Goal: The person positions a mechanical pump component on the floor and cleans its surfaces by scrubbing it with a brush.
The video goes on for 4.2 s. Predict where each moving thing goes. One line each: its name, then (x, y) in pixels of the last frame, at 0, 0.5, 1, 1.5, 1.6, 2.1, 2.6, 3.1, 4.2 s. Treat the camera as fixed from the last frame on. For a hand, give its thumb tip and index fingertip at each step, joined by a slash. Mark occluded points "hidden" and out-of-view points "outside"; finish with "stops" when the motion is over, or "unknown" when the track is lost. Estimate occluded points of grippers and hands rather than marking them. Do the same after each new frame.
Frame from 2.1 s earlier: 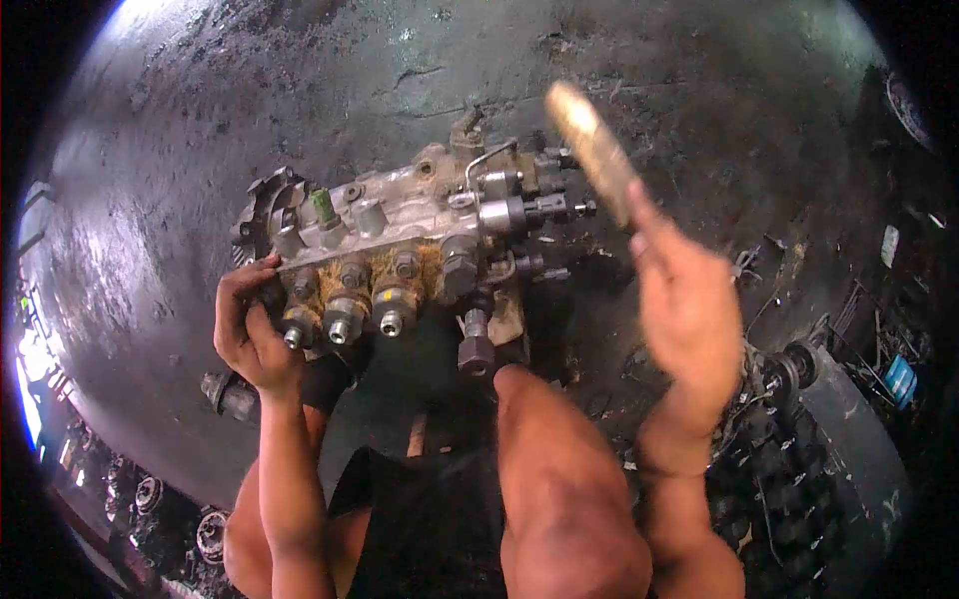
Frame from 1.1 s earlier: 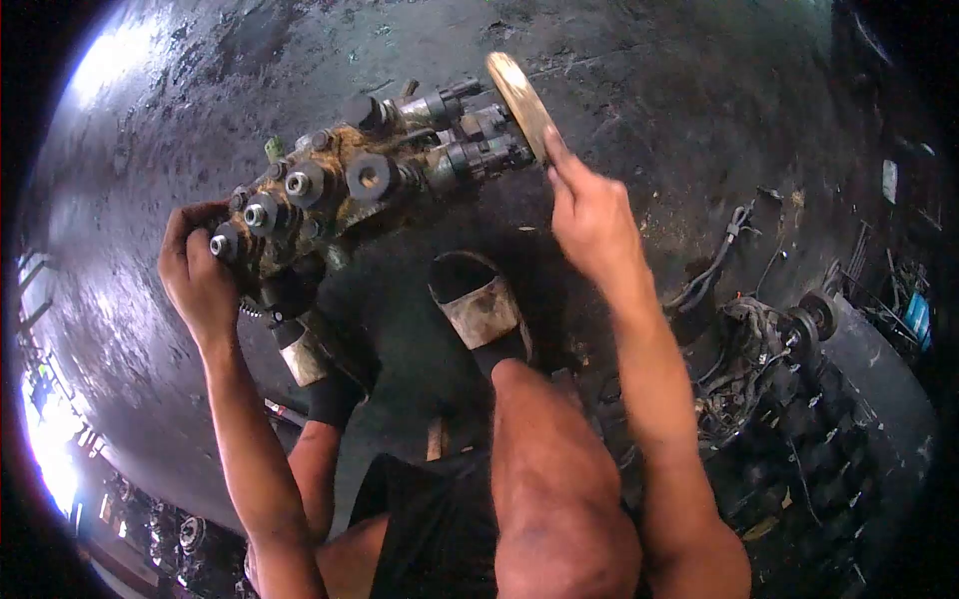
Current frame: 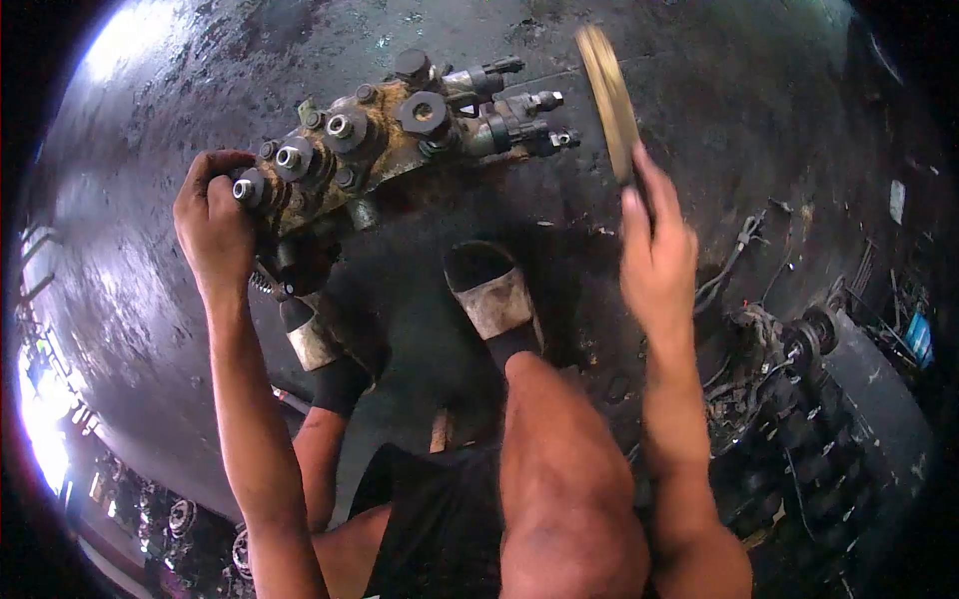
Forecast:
metal fuel injection pump: (382, 153) (380, 139) (372, 151) (368, 169) (373, 167) (377, 174) (378, 216) (380, 225) (354, 261)
wooden wire brush: (616, 114) (583, 143) (624, 138) (582, 127) (558, 114) (584, 109) (582, 123) (588, 145) (485, 152)
left hand: (218, 175)/(240, 152) (215, 132)/(233, 117) (217, 136)/(235, 119) (217, 151)/(233, 136) (221, 149)/(234, 128) (218, 189)/(237, 160) (236, 275)/(250, 239) (254, 308)/(264, 275) (279, 331)/(282, 308)
right hand: (624, 190)/(628, 146) (593, 206)/(594, 168) (665, 187)/(664, 153) (613, 155)/(603, 112) (594, 152)/(587, 108) (621, 154)/(626, 126) (647, 139)/(672, 144) (630, 184)/(678, 195) (667, 195)/(567, 114)

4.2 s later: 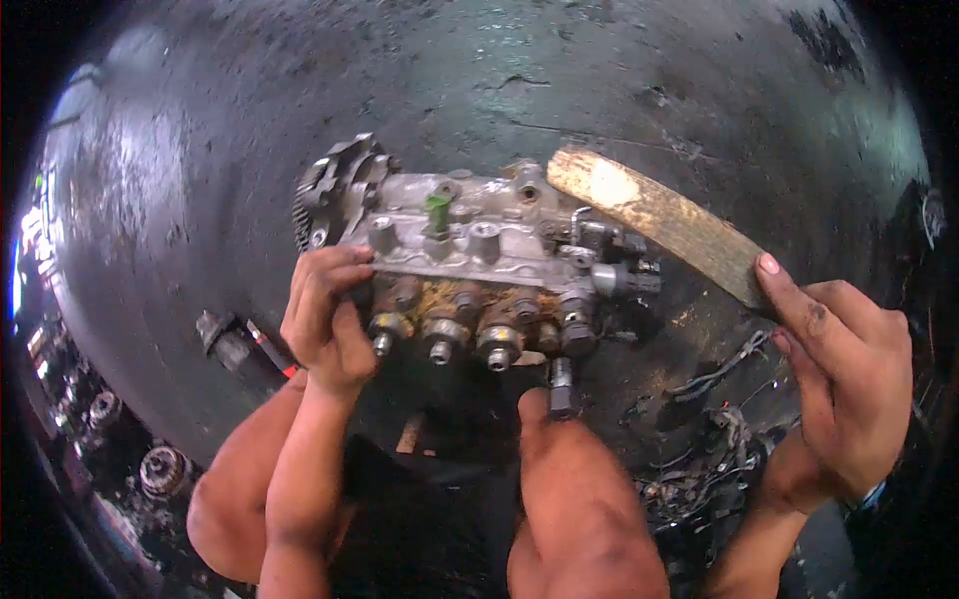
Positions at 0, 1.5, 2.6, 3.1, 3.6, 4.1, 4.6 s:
metal fuel injection pump: (465, 255) (397, 260) (419, 254) (437, 246) (450, 243) (452, 242) (460, 243)
wooden wire brush: (677, 232) (614, 77) (597, 185) (644, 161) (707, 132) (697, 159) (703, 188)
left hand: (345, 294)/(358, 269) (350, 282)/(353, 260) (342, 276)/(355, 251) (339, 276)/(357, 252) (335, 269)/(356, 244) (334, 268)/(355, 242) (343, 284)/(357, 260)
right hand: (787, 331)/(767, 251) (679, 122)/(661, 79) (680, 206)/(657, 155) (698, 168)/(724, 157) (731, 166)/(751, 172) (734, 180)/(764, 183) (733, 205)/(766, 210)

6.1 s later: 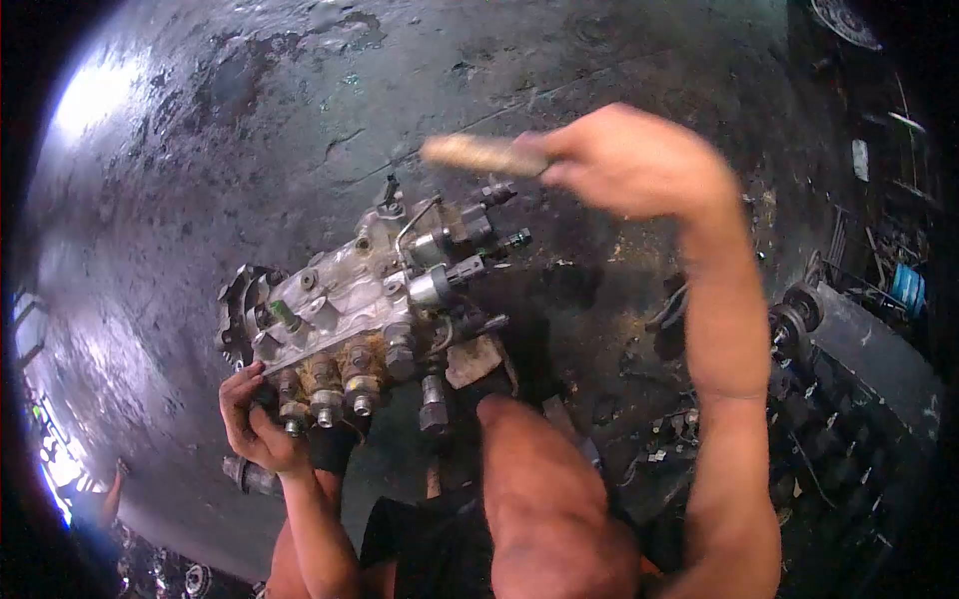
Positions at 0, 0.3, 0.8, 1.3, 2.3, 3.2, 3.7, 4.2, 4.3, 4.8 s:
metal fuel injection pump: (360, 311) (356, 311) (337, 326) (293, 346) (334, 326) (307, 216) (289, 217) (296, 224) (300, 220) (302, 218)
wooden wire brush: (498, 156) (497, 125) (462, 205) (450, 184) (855, 459) (530, 292) (415, 214) (468, 248) (490, 249) (481, 185)
left hand: (257, 402)/(259, 379) (253, 401)/(257, 377) (259, 402)/(261, 378) (253, 395)/(251, 378) (219, 314)/(230, 290) (181, 175)/(195, 149) (189, 180)/(198, 154) (200, 179)/(208, 150) (202, 180)/(210, 151) (204, 184)/(201, 152)
right hand: (542, 174)/(519, 148) (560, 139)/(535, 119) (528, 225)/(510, 198) (508, 205)/(489, 174) (824, 494)/(849, 476) (540, 331)/(525, 330) (430, 245)/(417, 267) (488, 276)/(482, 298) (495, 285)/(485, 304) (489, 228)/(465, 245)

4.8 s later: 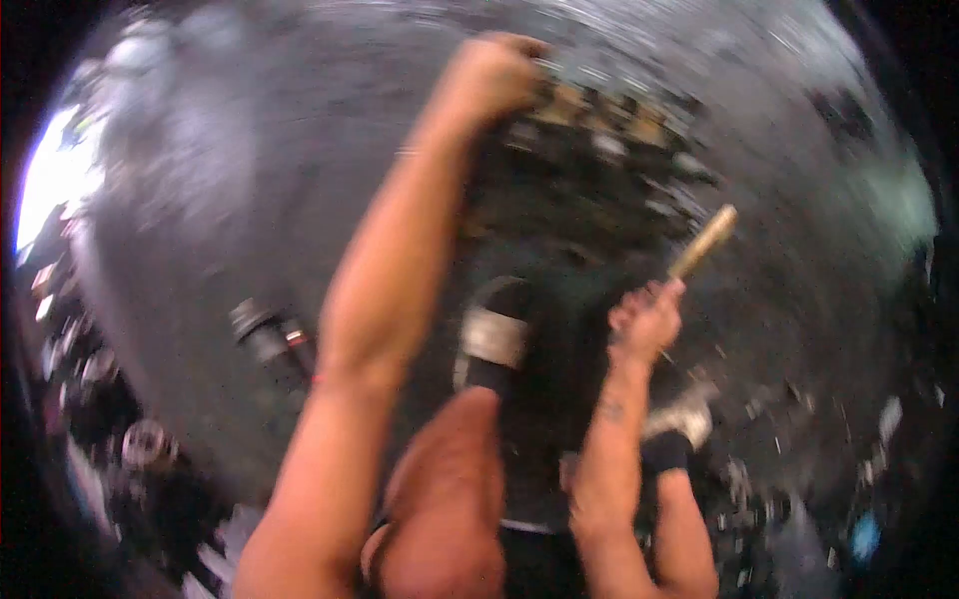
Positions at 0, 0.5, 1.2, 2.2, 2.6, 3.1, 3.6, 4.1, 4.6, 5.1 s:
metal fuel injection pump: (577, 172) (577, 173) (571, 181) (570, 189) (568, 185) (571, 193) (581, 189) (590, 195) (574, 193) (562, 186)
wooden wire brush: (694, 255) (739, 248) (648, 269) (651, 277) (769, 260) (736, 112) (724, 108) (744, 150) (771, 166) (738, 124)
left hand: (529, 76)/(541, 53) (538, 69)/(547, 63) (537, 89)/(554, 68) (537, 92)/(556, 74) (536, 91)/(556, 69) (535, 91)/(556, 70) (539, 93)/(553, 79) (545, 76)/(565, 70) (538, 82)/(554, 71) (520, 71)/(532, 62)
right hand: (680, 286)/(651, 286) (717, 269)/(693, 265) (658, 278)/(620, 292) (653, 292)/(617, 295) (743, 239)/(721, 256) (735, 142)/(727, 125) (699, 161)/(699, 150) (703, 212)/(707, 190) (714, 212)/(716, 186) (706, 181)/(700, 152)

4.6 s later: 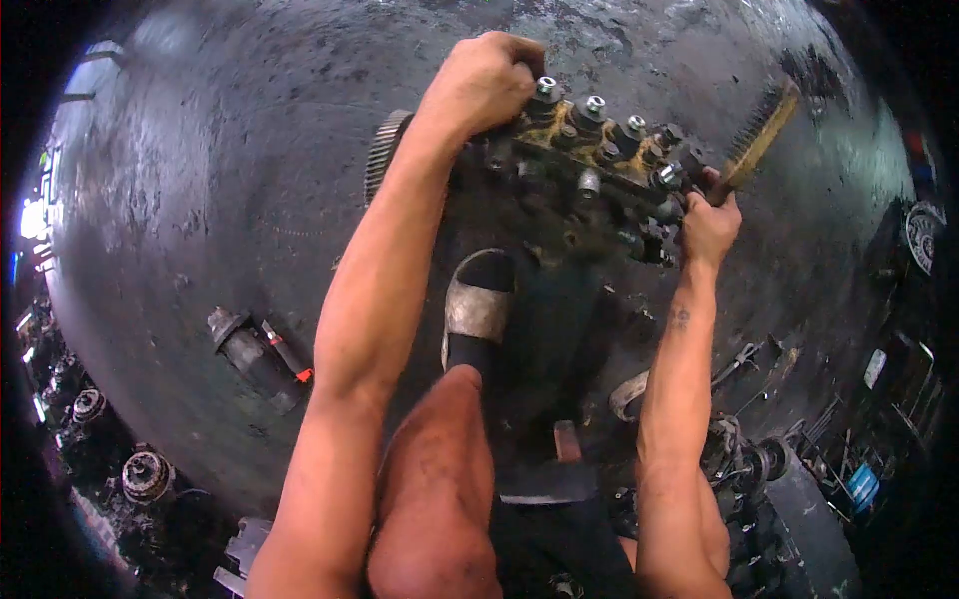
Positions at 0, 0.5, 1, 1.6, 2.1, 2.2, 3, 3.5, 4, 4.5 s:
metal fuel injection pump: (557, 180) (541, 169) (537, 169) (534, 171) (553, 174) (559, 177) (558, 172) (550, 165) stops
wooden wire brush: (752, 147) (719, 103) (726, 82) (698, 85) (738, 103) (741, 110) (731, 107) (724, 102) (729, 176) (608, 339)
left hand: (521, 70)/(535, 56) (498, 57)/(509, 45) (491, 61)/(504, 47) (475, 66)/(483, 54) (488, 73)/(504, 57) (495, 77)/(511, 62) (529, 49)/(542, 42) (531, 39)/(542, 35) (451, 104)/(445, 88) (359, 164)/(366, 142)
right hand: (695, 190)/(697, 164) (686, 159)/(680, 131) (696, 136)/(692, 118) (684, 137)/(676, 122) (692, 160)/(687, 148) (694, 169)/(690, 157) (693, 148)/(691, 140) (691, 141)/(688, 135) (687, 210)/(690, 211) (601, 374)/(595, 376)

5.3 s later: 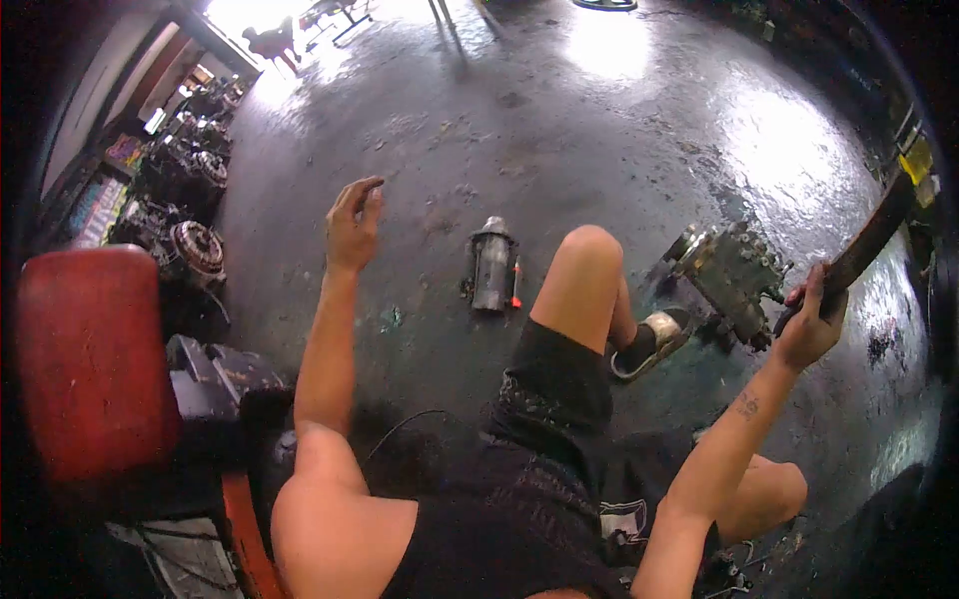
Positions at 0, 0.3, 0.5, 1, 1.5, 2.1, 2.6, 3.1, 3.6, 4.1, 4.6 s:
wooden wire brush: (857, 255) (852, 322) (836, 312) (805, 207) (799, 290) (801, 313) (798, 312) (700, 536) (692, 504) (842, 482) (793, 278)
left hand: (378, 184)/(381, 174) (367, 211)/(369, 196) (407, 183)/(410, 168) (445, 415)/(454, 410) (451, 457)/(463, 455) (492, 400)/(500, 395) (510, 381)/(518, 375) (540, 364)/(547, 357) (541, 360)/(547, 353) (510, 385)/(515, 377) (472, 411)/(481, 402)
right hand: (820, 263)/(823, 261) (815, 322)/(816, 323) (806, 315)/(803, 315) (777, 215)/(776, 217) (775, 297)/(776, 297) (778, 321)/(778, 324) (775, 321)/(777, 322) (676, 528)/(668, 532) (673, 509)/(672, 511) (815, 475)/(816, 474) (809, 312)/(814, 307)

